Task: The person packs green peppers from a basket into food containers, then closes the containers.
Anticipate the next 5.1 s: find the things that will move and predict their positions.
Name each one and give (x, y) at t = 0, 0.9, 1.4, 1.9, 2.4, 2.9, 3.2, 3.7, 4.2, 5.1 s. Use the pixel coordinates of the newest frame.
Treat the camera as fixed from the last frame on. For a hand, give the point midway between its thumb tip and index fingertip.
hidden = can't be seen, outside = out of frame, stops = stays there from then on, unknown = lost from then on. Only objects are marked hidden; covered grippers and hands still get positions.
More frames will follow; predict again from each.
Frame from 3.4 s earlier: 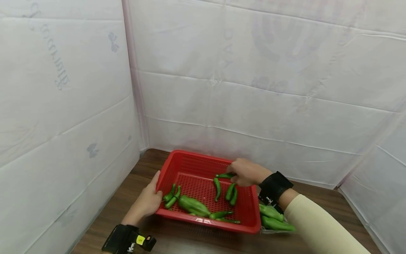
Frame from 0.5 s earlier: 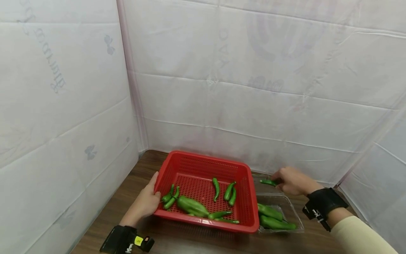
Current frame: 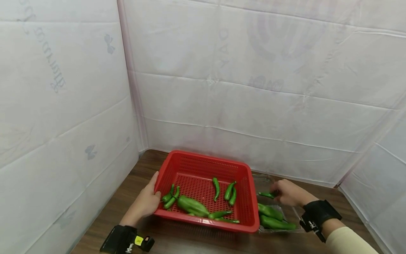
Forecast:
small green pepper: (267, 195) (267, 200) (267, 201) (267, 202) (268, 203) (268, 204) (269, 205) (270, 207) (271, 208) (274, 211)
right hand: (268, 201) (269, 207) (268, 208) (266, 208) (269, 209) (271, 210) (271, 211) (274, 211) (275, 211) (257, 186)

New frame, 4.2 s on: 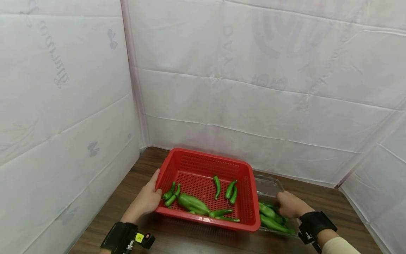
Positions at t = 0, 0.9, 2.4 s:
right hand: (275, 211) (258, 186) unknown

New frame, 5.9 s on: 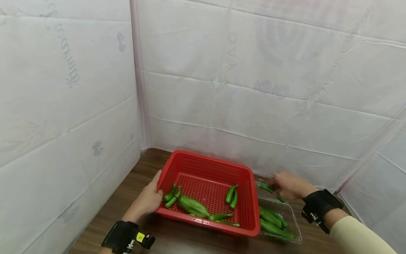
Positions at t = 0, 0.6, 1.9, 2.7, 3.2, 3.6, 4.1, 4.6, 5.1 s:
curved green pepper: (271, 190) (277, 203) (272, 210) (275, 213) (275, 213) (275, 212) (275, 212) hidden hidden
right hand: (271, 195) (277, 204) (271, 210) (272, 211) (270, 211) (269, 203) (260, 193) (235, 190) (217, 210)

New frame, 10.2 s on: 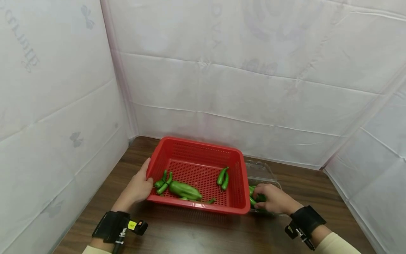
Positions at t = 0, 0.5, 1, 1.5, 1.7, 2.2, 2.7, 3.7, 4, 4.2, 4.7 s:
right hand: (250, 205) (256, 206) (251, 198) (253, 200) (253, 203) (248, 202) (245, 203) (251, 203) (249, 189) (238, 176) unknown

